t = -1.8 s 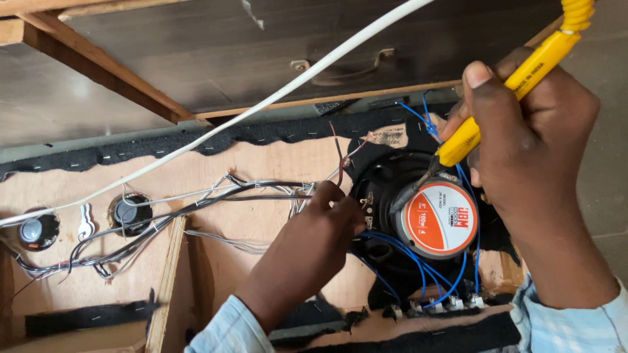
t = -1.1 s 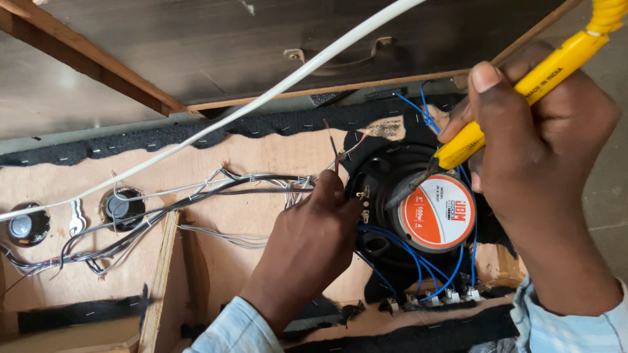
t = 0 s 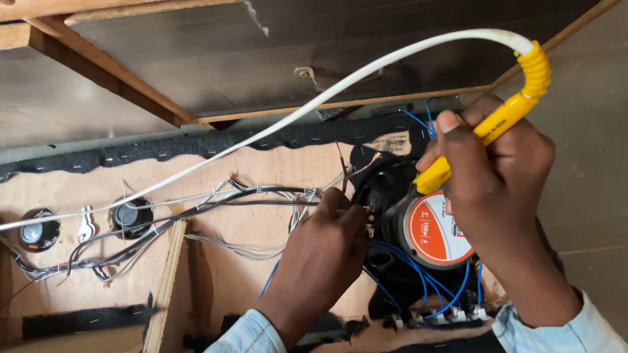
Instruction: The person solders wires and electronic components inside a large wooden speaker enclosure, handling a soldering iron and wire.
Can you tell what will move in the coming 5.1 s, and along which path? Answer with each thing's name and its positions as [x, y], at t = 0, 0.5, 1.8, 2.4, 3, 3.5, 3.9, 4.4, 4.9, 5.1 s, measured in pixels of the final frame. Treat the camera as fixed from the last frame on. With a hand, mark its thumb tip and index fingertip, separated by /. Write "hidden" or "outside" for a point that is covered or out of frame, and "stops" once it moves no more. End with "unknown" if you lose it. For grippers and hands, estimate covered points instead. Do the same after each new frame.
yellow soldering iron: [483, 133] [478, 140] [462, 173] [472, 152] stops
right hand: [447, 118]/[447, 155] [443, 122]/[444, 160] [419, 152]/[426, 175] [434, 134]/[434, 163] [430, 138]/[435, 165] [433, 137]/[435, 161] [433, 137]/[434, 164] [433, 134]/[434, 163] stops

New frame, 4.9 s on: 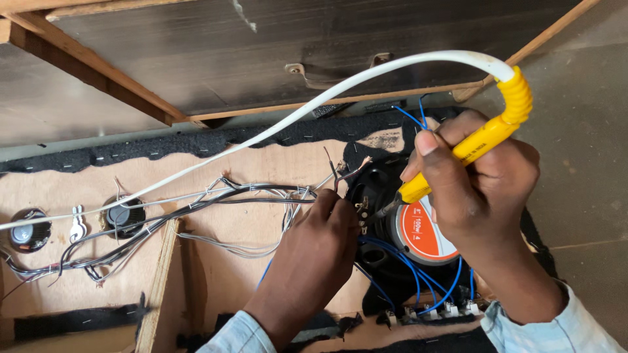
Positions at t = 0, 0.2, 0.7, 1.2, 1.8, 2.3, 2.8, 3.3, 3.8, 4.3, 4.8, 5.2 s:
yellow soldering iron: [465, 151] [466, 152] [465, 150] [464, 150] [466, 150] [469, 141] [461, 156] [462, 172] [454, 175] [454, 210] [463, 209] [463, 207]
black and grey wire with stripped ends: [334, 188] [335, 189] [335, 189] [332, 191] [310, 199] [293, 237] [293, 237] [307, 209] [308, 206] [314, 195] [316, 192] [318, 188]
left hand: [354, 225]/[347, 222] [354, 228]/[347, 223] [353, 225]/[346, 222] [354, 230]/[351, 220] [347, 237]/[343, 226] [330, 257]/[322, 246] [334, 242]/[361, 218] [338, 229]/[345, 218] [341, 229]/[341, 227] stops
right hand: [426, 135]/[429, 161] [424, 136]/[430, 162] [426, 135]/[430, 162] [426, 135]/[429, 167] [427, 136]/[427, 166] [439, 126]/[436, 147] [425, 142]/[420, 170] [422, 160]/[422, 181] [413, 166]/[415, 184] [412, 188]/[416, 208] [424, 183]/[421, 199] [428, 180]/[425, 199]

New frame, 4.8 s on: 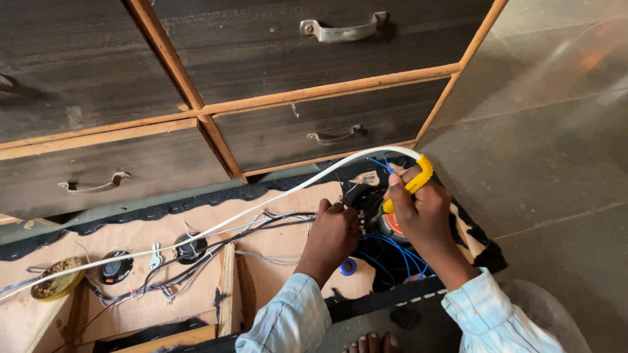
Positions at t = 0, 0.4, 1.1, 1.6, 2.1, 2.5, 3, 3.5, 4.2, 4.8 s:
yellow soldering iron: [411, 186] [411, 186] [399, 200] [402, 196] [403, 194] [405, 191] [407, 190] [406, 190] [405, 189] [404, 185]
small blue solder spool: [347, 267] [347, 267] [347, 267] [340, 250] [332, 234] hidden hidden hidden hidden hidden
left hand: [354, 228]/[353, 225] [353, 229]/[354, 225] [357, 226]/[356, 218] [364, 256]/[340, 253] [346, 237]/[337, 235] [352, 236]/[346, 235] [355, 237]/[346, 239] [358, 235]/[349, 235] [359, 233]/[351, 234] [355, 226]/[351, 227]
right hand: [392, 177]/[393, 187] [394, 176]/[395, 187] [379, 192]/[385, 200] [385, 189]/[387, 200] [386, 185]/[389, 196] [388, 182]/[393, 193] [389, 181]/[393, 192] stops

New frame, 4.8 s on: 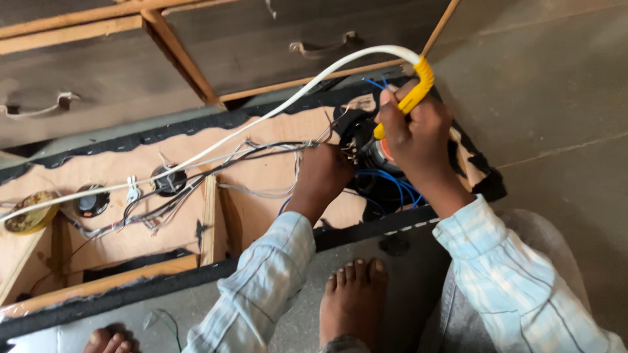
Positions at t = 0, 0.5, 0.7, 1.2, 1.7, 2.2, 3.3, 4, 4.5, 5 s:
black and grey wire with stripped ends: [322, 142] [322, 142] [322, 142] [322, 142] [322, 142] [322, 142] [327, 135] [335, 125] stops
left hand: [346, 161]/[343, 163] [345, 162]/[346, 162] [343, 163]/[344, 162] [343, 163]/[345, 163] [346, 161]/[343, 164] [347, 161]/[343, 165] [341, 152]/[348, 142] stops

